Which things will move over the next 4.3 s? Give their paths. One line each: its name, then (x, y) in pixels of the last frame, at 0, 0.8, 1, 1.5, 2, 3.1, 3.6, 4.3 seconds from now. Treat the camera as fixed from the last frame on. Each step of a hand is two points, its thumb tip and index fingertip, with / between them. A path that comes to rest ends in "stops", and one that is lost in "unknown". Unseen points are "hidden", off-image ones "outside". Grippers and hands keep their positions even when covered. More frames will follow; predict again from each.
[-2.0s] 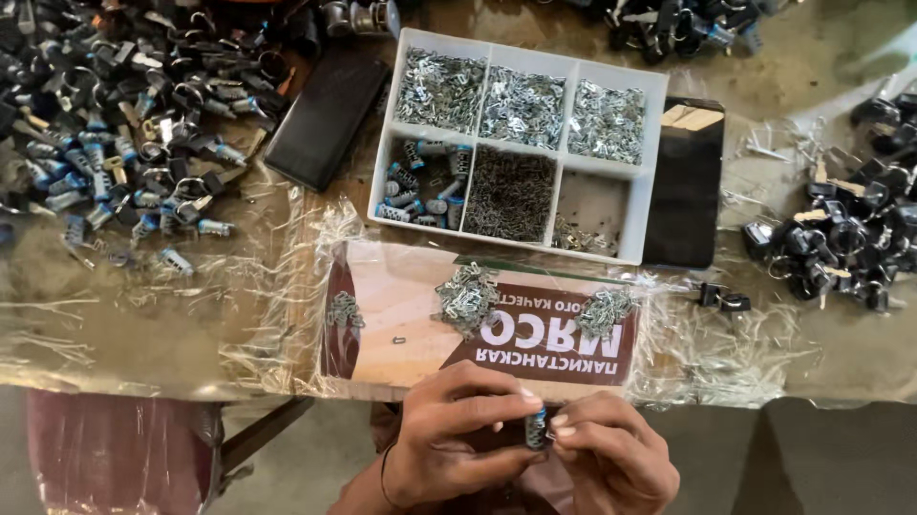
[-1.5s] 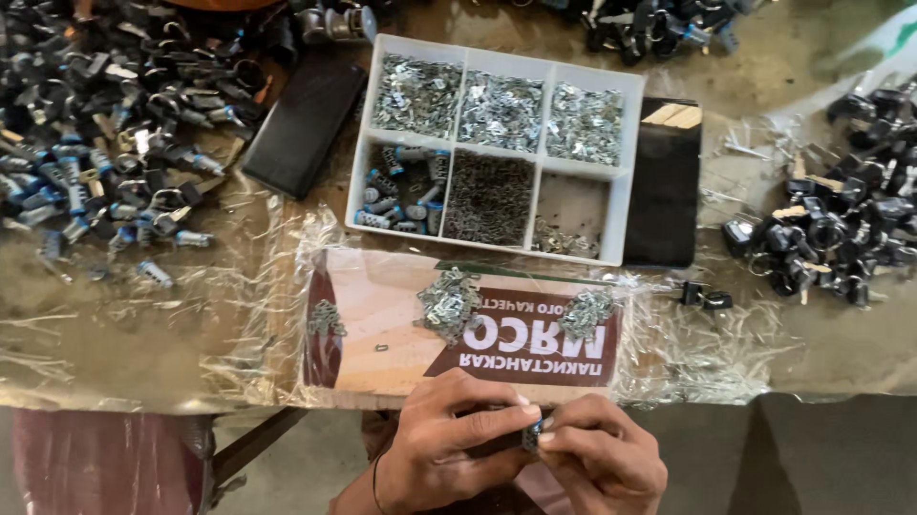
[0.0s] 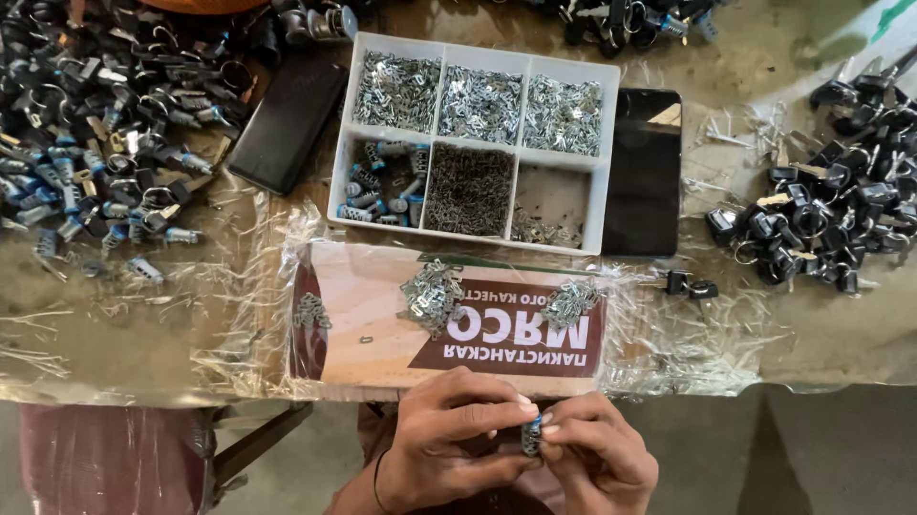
grey lock cylinder with blue end: (532, 435) (437, 403) (459, 406) (499, 417) (507, 420) (452, 420) (492, 417) (512, 416)
left hand: (527, 458)/(528, 408) (447, 424)/(426, 377) (466, 430)/(449, 384) (495, 441)/(487, 393) (508, 446)/(501, 395) (456, 445)/(439, 395) (490, 446)/(480, 388) (506, 439)/(496, 391)
right hand: (538, 442)/(547, 428) (471, 396)/(505, 325) (529, 425)/(523, 409) (524, 452)/(534, 416) (521, 435)/(525, 422) (499, 443)/(500, 431) (529, 433)/(537, 415) (535, 423)/(535, 390)

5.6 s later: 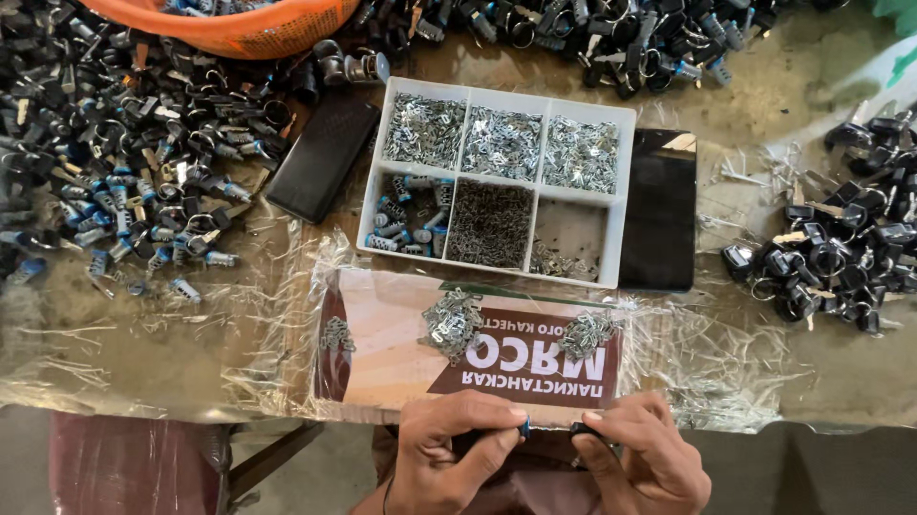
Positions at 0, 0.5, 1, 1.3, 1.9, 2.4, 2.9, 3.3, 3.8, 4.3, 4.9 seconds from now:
bunch of black-headed keys: (587, 432) (535, 424) (549, 418) hidden hidden hidden hidden hidden hidden hidden hidden
grey lock cylinder with blue end: hidden hidden hidden hidden hidden hidden hidden hidden hidden (487, 334) (529, 325)
bunch of black-headed keys: hidden hidden hidden hidden hidden hidden (675, 348) (712, 325) (717, 316) stops
left hand: (505, 433)/(514, 419) (504, 425)/(500, 407) (516, 431)/(493, 411) (438, 382)/(423, 366) (428, 347)/(430, 321) (526, 386)/(521, 346) (529, 369)/(528, 365) (391, 203)/(386, 181) (384, 217)/(387, 196) (467, 361)/(500, 331) (522, 345)/(524, 293)
right hand: (574, 432)/(597, 412) (526, 418)/(542, 401) (547, 431)/(542, 412) (640, 240)/(666, 159) (827, 164)/(889, 130) (725, 338)/(726, 301) (674, 352)/(688, 329) (686, 298)/(694, 291) (735, 356)/(747, 349) (549, 383)/(566, 346) (547, 334)/(551, 319)

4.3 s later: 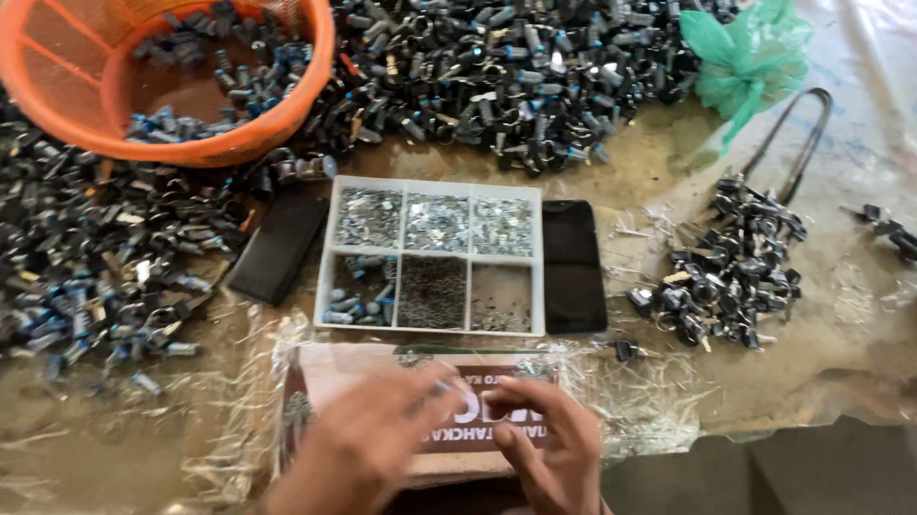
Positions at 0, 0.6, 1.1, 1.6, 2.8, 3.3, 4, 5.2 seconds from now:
grey lock cylinder with blue end: (434, 392) (473, 379) (415, 305) (424, 314) (429, 324) (423, 312) (427, 317) (433, 325)
left hand: (420, 420)/(444, 388) (468, 398)/(461, 351) (427, 323)/(409, 280) (435, 328)/(414, 289) (442, 338)/(428, 302) (431, 332)/(416, 291) (436, 337)/(416, 297) (448, 343)/(425, 303)
right hand: (499, 431)/(510, 394) (492, 385)/(494, 371) (448, 285)/(449, 272) (460, 305)/(464, 297) (465, 325)/(462, 321) (441, 291)/(445, 281) (458, 317)/(459, 322) (468, 321)/(467, 324)

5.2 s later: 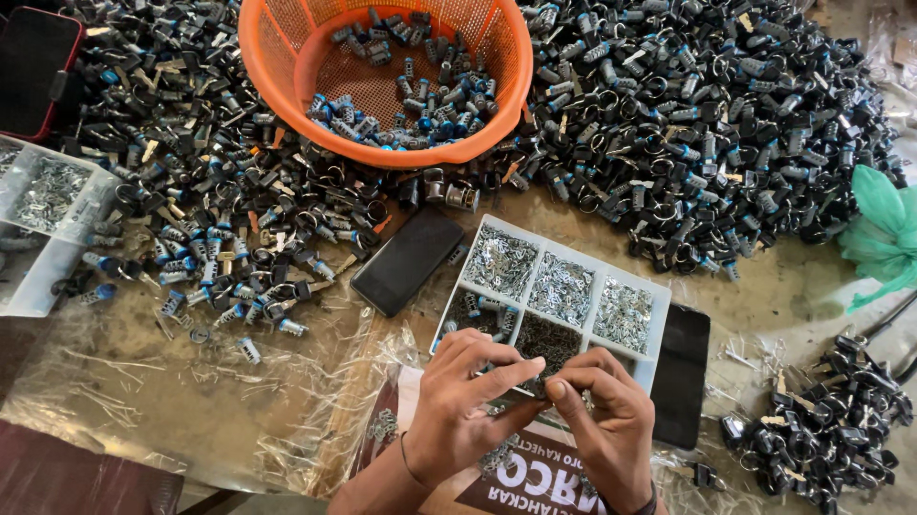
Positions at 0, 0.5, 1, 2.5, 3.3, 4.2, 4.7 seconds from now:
grey lock cylinder with blue end: (536, 385) (538, 388) (537, 386) (531, 376) (529, 376) (495, 393) (450, 387)
bunch of black-headed keys: (705, 475) (705, 475) (705, 475) (705, 475) (705, 475) (705, 475) (687, 477)
left hand: (540, 405)/(540, 363) (543, 403)/(543, 364) (541, 401)/(542, 362) (531, 395)/(527, 352) (535, 396)/(530, 357) (497, 410)/(492, 365) (459, 408)/(445, 364)
right hand: (554, 384)/(551, 385) (553, 380)/(551, 386) (552, 386)/(546, 384) (556, 369)/(560, 364) (540, 375)/(540, 370) (551, 445)/(562, 417) (672, 484)/(694, 470)

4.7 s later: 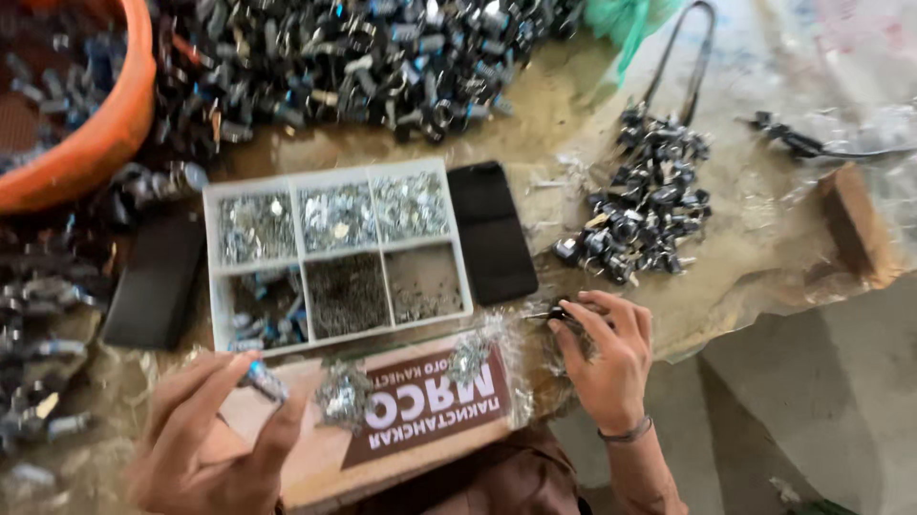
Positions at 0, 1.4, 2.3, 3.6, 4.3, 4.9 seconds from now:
grey lock cylinder with blue end: (265, 381) (318, 504) (340, 490) (377, 505) outside (382, 500)
left hand: (293, 391)/(240, 364) (341, 506)/(298, 489) (364, 501)/(322, 475) outside/(354, 490) outside/(288, 503) outside/(363, 485)
right hand: (558, 324)/(566, 301) (401, 459)/(370, 443) (401, 456)/(370, 439) (394, 484)/(394, 474) (350, 478)/(350, 442) (433, 484)/(427, 475)

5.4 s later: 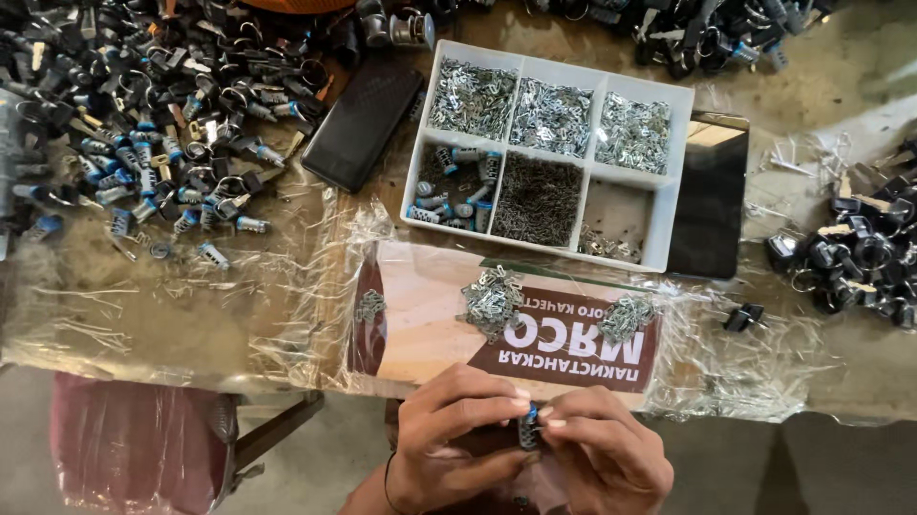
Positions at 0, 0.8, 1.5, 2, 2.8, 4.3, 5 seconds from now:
grey lock cylinder with blue end: (529, 426) (513, 414) (525, 418) (537, 427) (476, 397) (488, 406) (551, 430)
left hand: (527, 449)/(519, 401) (516, 437)/(504, 393) (524, 446)/(515, 394) (530, 452)/(532, 408) (480, 423)/(466, 376) (498, 429)/(480, 381) (546, 453)/(547, 404)
right hand: (540, 428)/(554, 418) (527, 398)/(529, 369) (558, 438)/(575, 428) (544, 438)/(556, 424) (513, 377)/(532, 332) (541, 441)/(542, 423) (568, 445)/(592, 436)

